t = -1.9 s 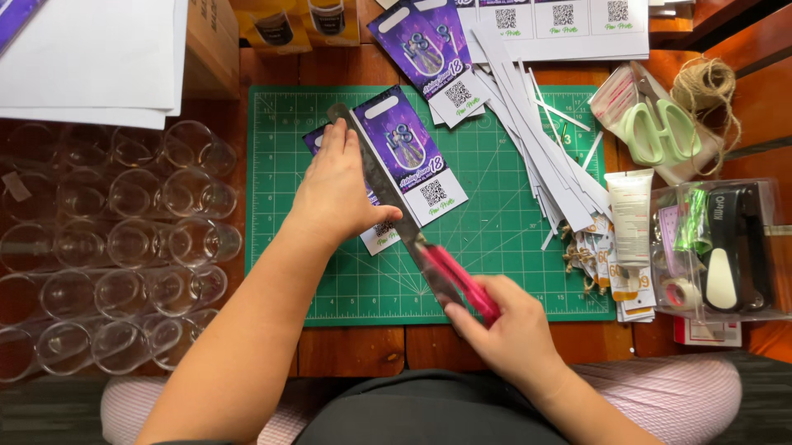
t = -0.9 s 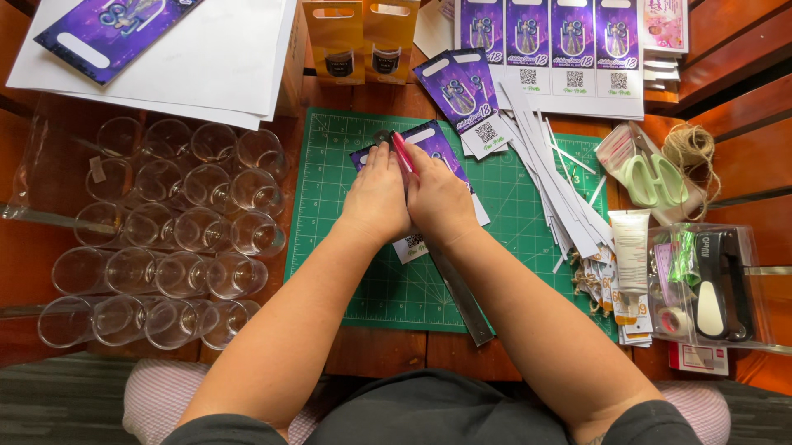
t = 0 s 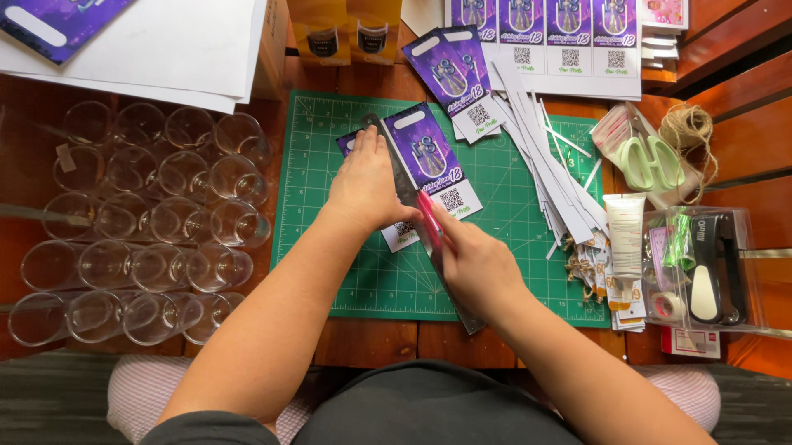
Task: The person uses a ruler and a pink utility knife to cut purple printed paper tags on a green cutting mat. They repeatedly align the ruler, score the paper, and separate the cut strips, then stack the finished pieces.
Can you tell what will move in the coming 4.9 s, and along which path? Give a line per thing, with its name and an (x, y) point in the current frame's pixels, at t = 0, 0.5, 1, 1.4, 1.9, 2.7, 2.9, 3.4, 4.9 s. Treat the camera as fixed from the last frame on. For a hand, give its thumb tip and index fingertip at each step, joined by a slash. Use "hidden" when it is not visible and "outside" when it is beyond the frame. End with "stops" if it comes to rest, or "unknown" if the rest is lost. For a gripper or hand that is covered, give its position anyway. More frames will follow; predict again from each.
metal ruler: (418, 222) (416, 222) (411, 218) (435, 217) (489, 196) (501, 188) stops
pink utility knife: (433, 225) (479, 277) (464, 296) (504, 286) (557, 293) (575, 294) (574, 294) (578, 297) (581, 296)
purple printed tag: (379, 193) (378, 193) (379, 191) (387, 190) (391, 191) (439, 158) (437, 165) (428, 125) (472, 88)
purple printed tag: (432, 164) (432, 164) (432, 164) (432, 164) (432, 164) (449, 156) (443, 165) (434, 136) (475, 94)
small stack of purple tags: (454, 83) (454, 83) (454, 83) (454, 83) (454, 83) (454, 83) (454, 83) (454, 83) (466, 101)
left hand: (420, 222)/(377, 140) (422, 223)/(377, 132) (392, 194)/(347, 143) (390, 177)/(336, 124) (382, 179)/(340, 121) (432, 145)/(406, 101) (437, 163)/(394, 102) (403, 95)/(394, 67) (460, 64)/(451, 6)
right hand: (442, 243)/(429, 205) (488, 300)/(474, 260) (457, 333)/(470, 293) (503, 311)/(503, 321) (533, 311)/(534, 300) (545, 310)/(546, 302) (544, 310)/(545, 303) (548, 309)/(550, 301) (547, 306)/(550, 298)

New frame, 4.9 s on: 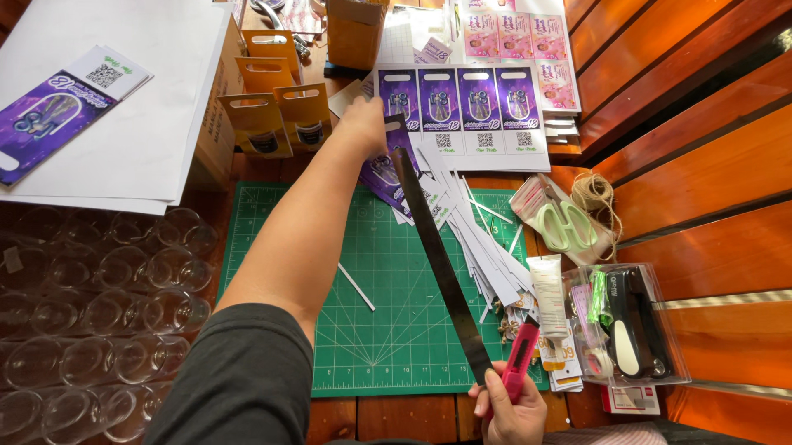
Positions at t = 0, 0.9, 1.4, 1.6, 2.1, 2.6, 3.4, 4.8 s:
metal ruler: (438, 262) (420, 267) stops
pink utility knife: (520, 361) (488, 320) (434, 260) (415, 274) (413, 282) (413, 282) (394, 295) (326, 290)
purple printed tag: (403, 173) (278, 279) (282, 329) (297, 331) (301, 349) (311, 342) outside (21, 112)
purple printed tag: (406, 178) (276, 287) (283, 336) (298, 337) (300, 352) (310, 342) outside hidden
small stack of purple tags: (396, 185) (263, 301) (276, 347) (292, 348) (291, 357) (303, 347) outside (25, 115)
thin white paper strip: (346, 276) (346, 276) (346, 276) (346, 276) (346, 276) (346, 276) (346, 276) (313, 266)
left hand: (389, 155)/(378, 110) (180, 308)/(177, 285) (211, 353)/(214, 328) (231, 345)/(228, 328) (251, 359)/(210, 323) (255, 362)/(248, 347) outside (323, 297)/(326, 287)
right hand: (489, 374)/(490, 365) (494, 340)/(482, 345) (443, 280)/(436, 242) (401, 298)/(406, 257) (357, 345)/(344, 332) (357, 341)/(343, 322) (409, 323)/(408, 311) (360, 289)/(365, 267)

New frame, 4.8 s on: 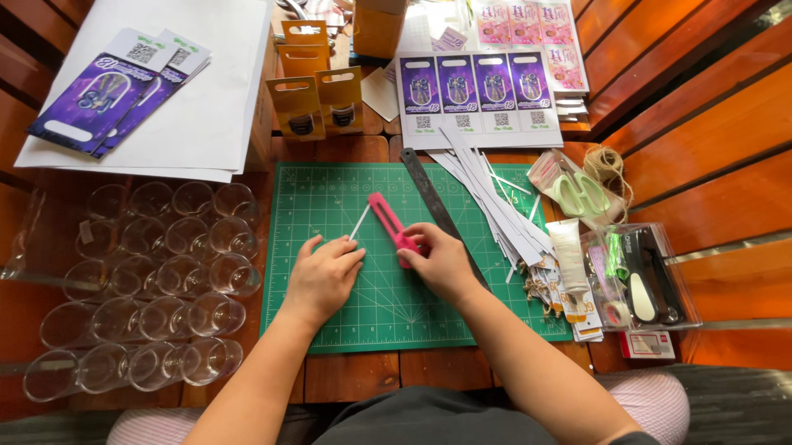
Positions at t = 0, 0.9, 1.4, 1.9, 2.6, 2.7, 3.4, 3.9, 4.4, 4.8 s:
pink utility knife: (394, 229) (371, 232) stops
thin white paper strip: (351, 236) (349, 237) (348, 238) (347, 240) (347, 240) (348, 240) (307, 232) stops
bunch of wide white paper strips: (493, 200) (494, 194) (487, 188) (483, 185) (499, 189) (507, 189) (359, 232) (346, 244) stops
left hand: (362, 264)/(364, 255) (354, 266)/(357, 256) (354, 266)/(356, 257) (353, 267)/(356, 257) (354, 267)/(356, 258) (354, 266)/(356, 258) (310, 254)/(311, 241) (363, 267)/(342, 234) (359, 271)/(346, 246) (356, 270)/(344, 246)
right hand: (398, 253)/(401, 233) (472, 199)/(495, 178) (472, 195)/(496, 175) (466, 192)/(482, 181) (481, 198)/(482, 184) (493, 198)/(489, 181) (337, 231)/(353, 213) (346, 235)/(346, 214) (477, 220)/(483, 209) (476, 221)/(478, 212)

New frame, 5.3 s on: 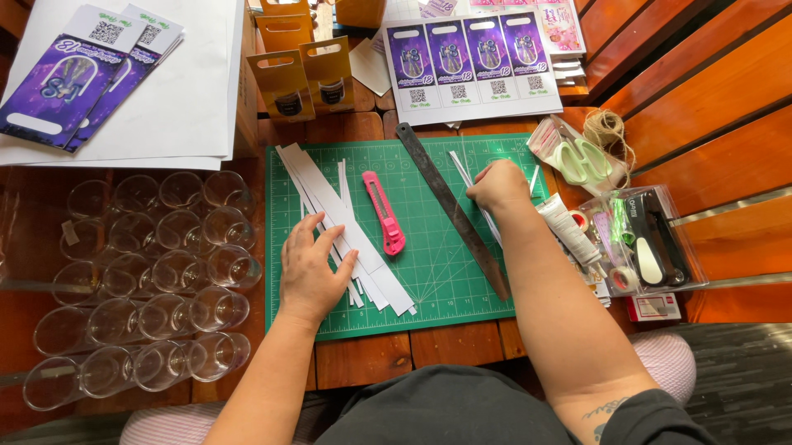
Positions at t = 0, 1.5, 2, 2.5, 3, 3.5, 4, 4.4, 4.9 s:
bunch of thin white paper strips: (476, 195) (472, 172) (471, 185) (465, 195) (462, 194) (422, 186) (362, 215) stops
thin white paper strip: (532, 185) (532, 185) (532, 185) (532, 185) (532, 185) (532, 185) (530, 201) (529, 212) (450, 199)
right hand: (472, 194)/(474, 185) (485, 177)/(481, 169) (473, 196)/(475, 190) (468, 199)/(470, 183) (458, 201)/(477, 168) (422, 187)/(423, 154) (469, 178)/(475, 179) (521, 195)/(551, 189) (439, 188)/(451, 191)

